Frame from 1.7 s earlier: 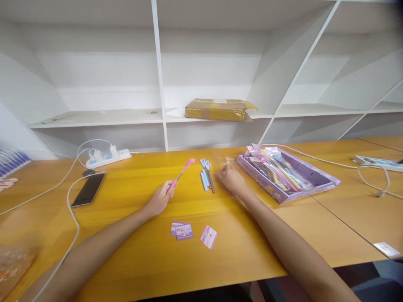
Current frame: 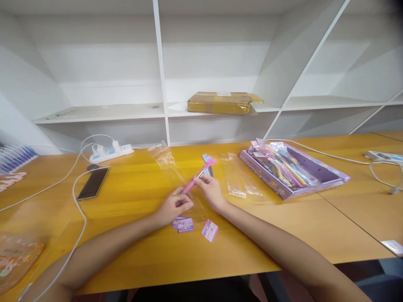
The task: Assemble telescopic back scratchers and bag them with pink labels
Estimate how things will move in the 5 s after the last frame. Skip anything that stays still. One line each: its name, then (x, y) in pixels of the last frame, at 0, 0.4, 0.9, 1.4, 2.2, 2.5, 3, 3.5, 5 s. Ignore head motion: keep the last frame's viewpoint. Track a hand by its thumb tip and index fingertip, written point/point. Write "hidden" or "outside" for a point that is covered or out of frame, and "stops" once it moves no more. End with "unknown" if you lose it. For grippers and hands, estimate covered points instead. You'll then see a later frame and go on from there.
pink telescopic back scratcher: (197, 177) (204, 169) (196, 183) (195, 185) (186, 183) (186, 184) (178, 182) (176, 181) (172, 176)
clear plastic bag: (174, 172) (154, 169) (149, 169) (154, 170) (153, 168) (154, 168) (158, 169) (154, 173) (168, 173)
left hand: (192, 203)/(189, 207) (172, 177)/(173, 179) (170, 176)/(172, 176) (175, 180)/(179, 181) (166, 173)/(169, 178) (165, 172)/(168, 177) (181, 186)/(184, 191) (162, 171)/(162, 176) (185, 193)/(184, 196)
right hand: (195, 178)/(196, 180) (207, 169)/(203, 175) (197, 186)/(197, 191) (194, 188)/(193, 189) (193, 189)/(198, 194) (194, 190)/(195, 194) (190, 193)/(191, 196) (192, 195)/(188, 184) (189, 199)/(189, 199)

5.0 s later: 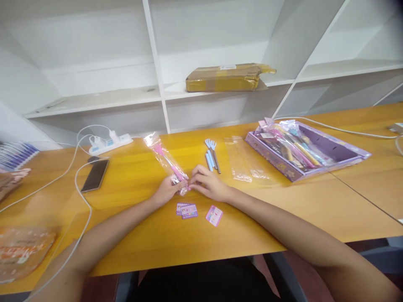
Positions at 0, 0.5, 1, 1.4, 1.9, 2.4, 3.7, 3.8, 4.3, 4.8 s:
pink telescopic back scratcher: (171, 164) (170, 166) (169, 167) (170, 168) (176, 169) (184, 189) (182, 236) stops
clear plastic bag: (167, 161) (166, 162) (164, 165) (165, 165) (171, 165) (181, 189) (179, 234) stops
pink and purple label card: (189, 211) (189, 211) (189, 211) (189, 211) (189, 211) (189, 211) hidden hidden (191, 173) (189, 174)
left hand: (186, 180)/(186, 184) (190, 187)/(187, 189) (191, 187)/(189, 190) (191, 189)/(190, 191) (190, 188)/(193, 194) (177, 171)/(180, 172) (179, 174)/(183, 186) (181, 177)/(187, 186) (190, 182)/(192, 182) (189, 182)/(192, 182)
right hand: (191, 187)/(190, 187) (190, 184)/(192, 184) (189, 183)/(194, 183) (190, 185)/(195, 189) (192, 180)/(195, 188) (186, 205)/(188, 204) (190, 188)/(188, 190) (191, 184)/(189, 185) (195, 172)/(194, 178) (194, 174)/(190, 177)

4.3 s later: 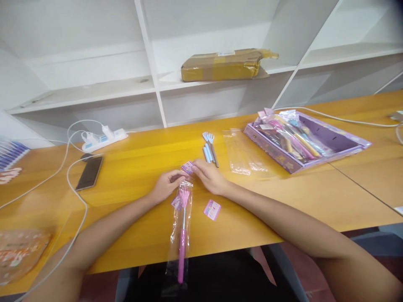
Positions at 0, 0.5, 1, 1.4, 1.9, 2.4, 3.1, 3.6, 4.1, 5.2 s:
pink and purple label card: (188, 168) (185, 170) (186, 169) (186, 170) (187, 173) (187, 173) (187, 174) (187, 177) (185, 180) (184, 182)
right hand: (192, 167)/(191, 174) (190, 169)/(187, 172) (191, 167)/(191, 169) (191, 169)/(190, 170) (192, 172)/(191, 174) (192, 171)/(190, 170) (192, 173)/(188, 171) (192, 174)/(185, 172) (192, 176)/(185, 176) (191, 179)/(179, 173)

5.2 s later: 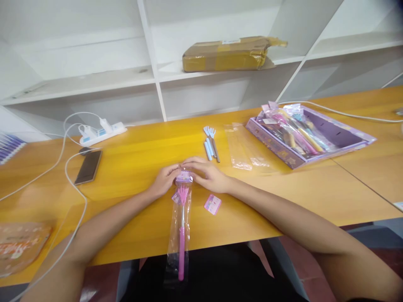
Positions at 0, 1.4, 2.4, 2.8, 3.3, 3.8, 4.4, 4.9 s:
pink telescopic back scratcher: (182, 229) (183, 224) (247, 120) (287, 124) (294, 130) stops
clear plastic bag: (179, 226) (180, 222) (245, 112) (285, 122) (292, 128) stops
pink and purple label card: (184, 177) (185, 172) (239, 70) (271, 109) stops
blue claw with telescopic metal shaft: (211, 143) hidden hidden hidden hidden (218, 131) (198, 148) (214, 145)
light blue handle grip: (207, 151) (207, 151) (207, 151) (207, 151) (207, 151) (207, 151) (177, 152) (170, 166)
left hand: (183, 170)/(185, 174) (185, 169)/(183, 175) (172, 161)/(173, 159) (175, 163)/(178, 164) (177, 165)/(180, 167) (177, 166)/(180, 168) (182, 169)/(183, 170) (180, 166)/(182, 171)
right hand: (191, 174)/(180, 167) (193, 181)/(190, 182) (238, 116)/(244, 118) (286, 120)/(291, 116) (223, 135)/(228, 139) (221, 143)/(224, 140) (193, 159)/(198, 162) (203, 143)/(199, 158)

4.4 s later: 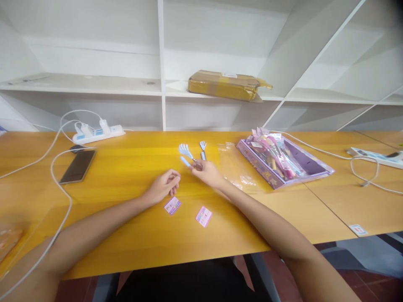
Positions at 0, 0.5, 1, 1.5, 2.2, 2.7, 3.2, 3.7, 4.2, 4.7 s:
blue claw with telescopic metal shaft: (195, 160) (211, 159) (214, 160) (216, 160) (214, 163) (207, 161) (204, 160) (203, 161) (201, 163) (199, 164)
light blue handle grip: (185, 161) (180, 173) (183, 177) stops
right hand: (190, 169)/(193, 173) (202, 156)/(196, 169) (204, 156)/(201, 165) (202, 158)/(194, 169) (199, 161)/(191, 176) (228, 142)/(215, 151) (224, 143)/(221, 140) (221, 148)/(215, 144) (217, 152)/(212, 150) (213, 156)/(210, 154)

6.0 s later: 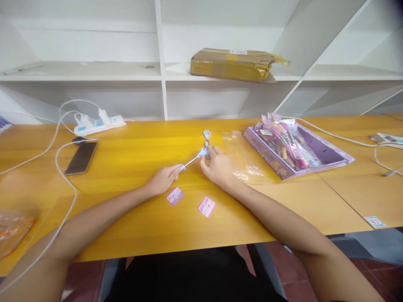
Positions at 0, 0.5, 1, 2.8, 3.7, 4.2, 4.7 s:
blue claw with telescopic metal shaft: (195, 159) (194, 160) (193, 158) (210, 159) (206, 155) (186, 157) (183, 168)
light blue handle grip: (181, 169) (180, 169) (179, 166) hidden hidden (165, 162) (164, 172)
right hand: (202, 156)/(203, 148) (198, 158)/(203, 152) (203, 156)/(206, 149) (299, 154)/(294, 154) (288, 146)/(291, 155) (203, 159)/(207, 162) (201, 169)/(205, 172)

